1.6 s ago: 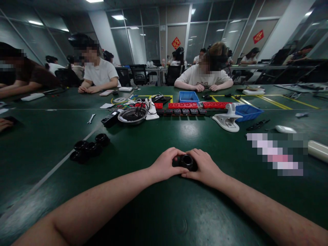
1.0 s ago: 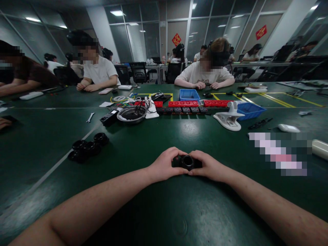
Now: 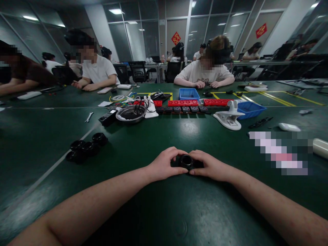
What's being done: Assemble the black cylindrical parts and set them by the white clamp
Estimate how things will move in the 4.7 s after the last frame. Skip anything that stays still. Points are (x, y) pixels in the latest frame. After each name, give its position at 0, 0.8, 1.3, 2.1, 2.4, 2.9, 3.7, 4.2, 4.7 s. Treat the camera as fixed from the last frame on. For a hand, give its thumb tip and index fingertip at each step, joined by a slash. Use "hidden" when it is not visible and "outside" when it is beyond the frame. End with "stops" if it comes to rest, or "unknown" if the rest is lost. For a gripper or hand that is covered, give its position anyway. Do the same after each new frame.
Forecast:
right hand: (190, 173)/(186, 165) (186, 174)/(184, 160) (189, 173)/(187, 164) (189, 172)/(185, 162) (189, 174)/(188, 163) (183, 171)/(190, 163) (188, 173)/(188, 165) (183, 171)/(187, 159) (189, 174)/(186, 164)

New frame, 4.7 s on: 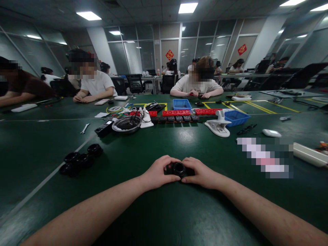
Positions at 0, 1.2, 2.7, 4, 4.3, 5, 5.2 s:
black cylindrical threaded body: (177, 170) (177, 169) (176, 169) (170, 164) (172, 166) (223, 157) (235, 155)
black ring nut: (179, 168) (179, 167) (179, 167) (187, 156) stops
left hand: (179, 179)/(181, 164) (179, 177)/(180, 162) (180, 181)/(174, 169) (174, 174)/(169, 163) (173, 180)/(169, 164) (172, 183)/(172, 166) (173, 181)/(172, 166)
right hand: (182, 182)/(179, 172) (181, 179)/(178, 171) (176, 178)/(173, 162) (179, 171)/(183, 166) (171, 173)/(176, 164) unknown

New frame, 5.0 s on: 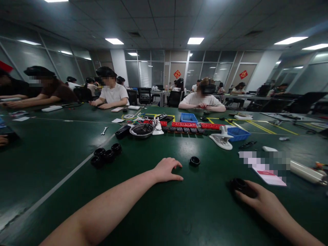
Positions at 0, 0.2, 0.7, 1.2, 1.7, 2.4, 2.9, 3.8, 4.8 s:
black cylindrical threaded body: (227, 166) (237, 165) (224, 151) stops
black ring nut: (195, 161) (195, 161) (195, 161) (195, 161) (186, 165) (245, 134) (225, 146) stops
black cylindrical part with ring: (116, 149) (116, 149) (116, 149) (116, 149) (116, 149) (116, 149) (116, 149) hidden (174, 158)
left hand: (184, 181)/(183, 168) (185, 179)/(183, 168) (184, 177)/(182, 168) (184, 177)/(182, 167) (183, 177)/(181, 167) (185, 175)/(183, 166) (185, 175)/(184, 166) (136, 131)/(127, 128) (180, 162)/(176, 154)

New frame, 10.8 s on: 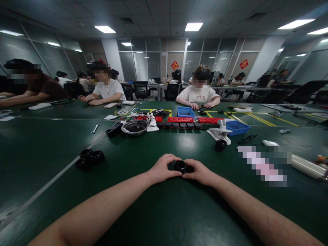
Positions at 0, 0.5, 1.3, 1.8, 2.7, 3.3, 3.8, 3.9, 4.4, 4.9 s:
right hand: (183, 177)/(180, 169) (179, 173)/(184, 168) (185, 178)/(179, 168) (180, 178)/(186, 169) (185, 178)/(180, 171) (179, 174)/(185, 169) (185, 178)/(178, 167) (185, 177)/(179, 169) (183, 178)/(183, 169) (180, 178)/(178, 161)

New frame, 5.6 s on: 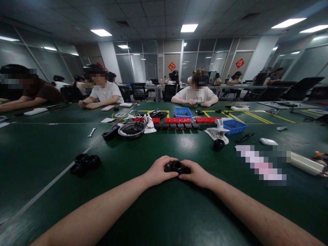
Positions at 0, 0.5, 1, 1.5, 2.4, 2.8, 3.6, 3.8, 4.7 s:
right hand: (180, 178)/(177, 170) (177, 175)/(182, 169) (181, 181)/(173, 164) (182, 181)/(177, 171) (180, 182)/(175, 168) (182, 180)/(177, 171) (175, 180)/(180, 167) (179, 184)/(174, 164) (180, 182)/(183, 172)

